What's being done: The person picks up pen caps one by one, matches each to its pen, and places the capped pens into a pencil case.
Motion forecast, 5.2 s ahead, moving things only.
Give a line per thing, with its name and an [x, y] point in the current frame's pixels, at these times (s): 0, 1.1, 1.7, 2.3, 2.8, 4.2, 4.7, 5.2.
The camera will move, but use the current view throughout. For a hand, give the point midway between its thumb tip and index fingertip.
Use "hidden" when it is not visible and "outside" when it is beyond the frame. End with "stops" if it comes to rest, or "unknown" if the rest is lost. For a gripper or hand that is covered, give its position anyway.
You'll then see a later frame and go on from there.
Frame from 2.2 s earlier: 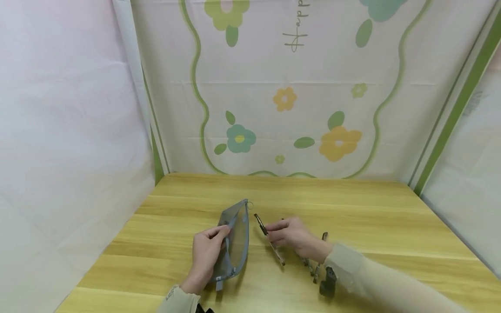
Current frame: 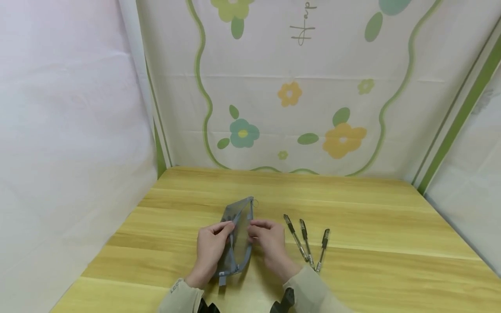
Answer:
black capped gel pen: [296, 238] [296, 238] [296, 238] [297, 237] [290, 240] [284, 229] [275, 228] [271, 229]
right hand: [248, 227] [290, 213] [290, 224] [288, 227] [285, 237] [280, 226] [273, 224] [268, 224]

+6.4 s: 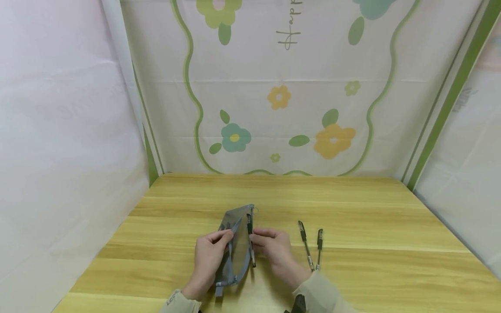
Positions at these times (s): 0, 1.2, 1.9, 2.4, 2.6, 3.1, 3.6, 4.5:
right hand: [250, 236] [259, 227] [309, 227] [306, 235] [304, 237] [301, 240] stops

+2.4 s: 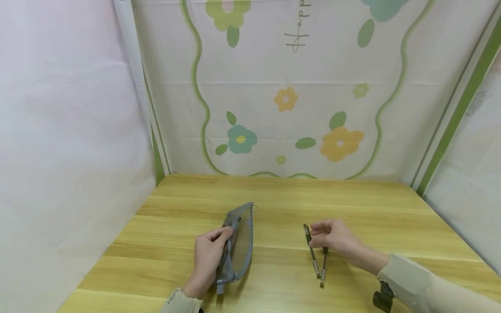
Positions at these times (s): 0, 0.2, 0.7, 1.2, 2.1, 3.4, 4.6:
black capped gel pen: [312, 251] [311, 251] [311, 250] [309, 250] [309, 248] [300, 233] [273, 238]
right hand: [312, 238] [310, 240] [307, 243] [304, 245] [305, 246] [298, 229] [271, 232]

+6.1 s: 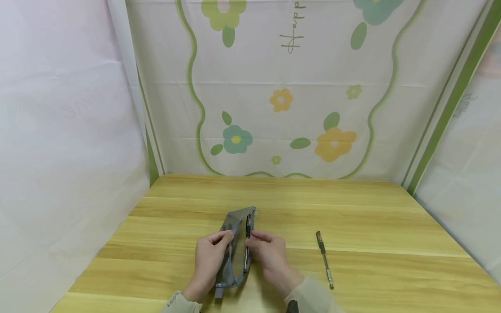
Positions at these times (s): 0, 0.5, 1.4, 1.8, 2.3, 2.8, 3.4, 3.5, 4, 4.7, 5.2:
black capped gel pen: [325, 260] [325, 260] [325, 260] [325, 260] [328, 255] [333, 249] [333, 248] [333, 248] [334, 247] [332, 242] [322, 241]
right hand: [247, 239] [249, 242] [315, 233] [324, 239] [323, 246] [324, 245] [323, 245] [324, 244] [325, 243] [325, 233] [317, 231]

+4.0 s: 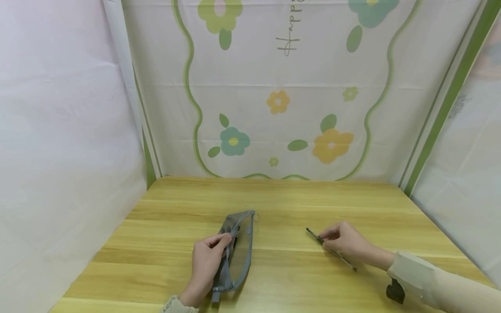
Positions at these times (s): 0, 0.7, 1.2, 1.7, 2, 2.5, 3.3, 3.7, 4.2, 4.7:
black capped gel pen: [331, 249] [329, 244] [319, 243] [276, 245] [258, 250] [248, 250] [243, 247] [237, 251] hidden hidden
right hand: [322, 245] [322, 235] [314, 233] [275, 236] [258, 241] [248, 242] [245, 237] [250, 234] [266, 226] [278, 224]

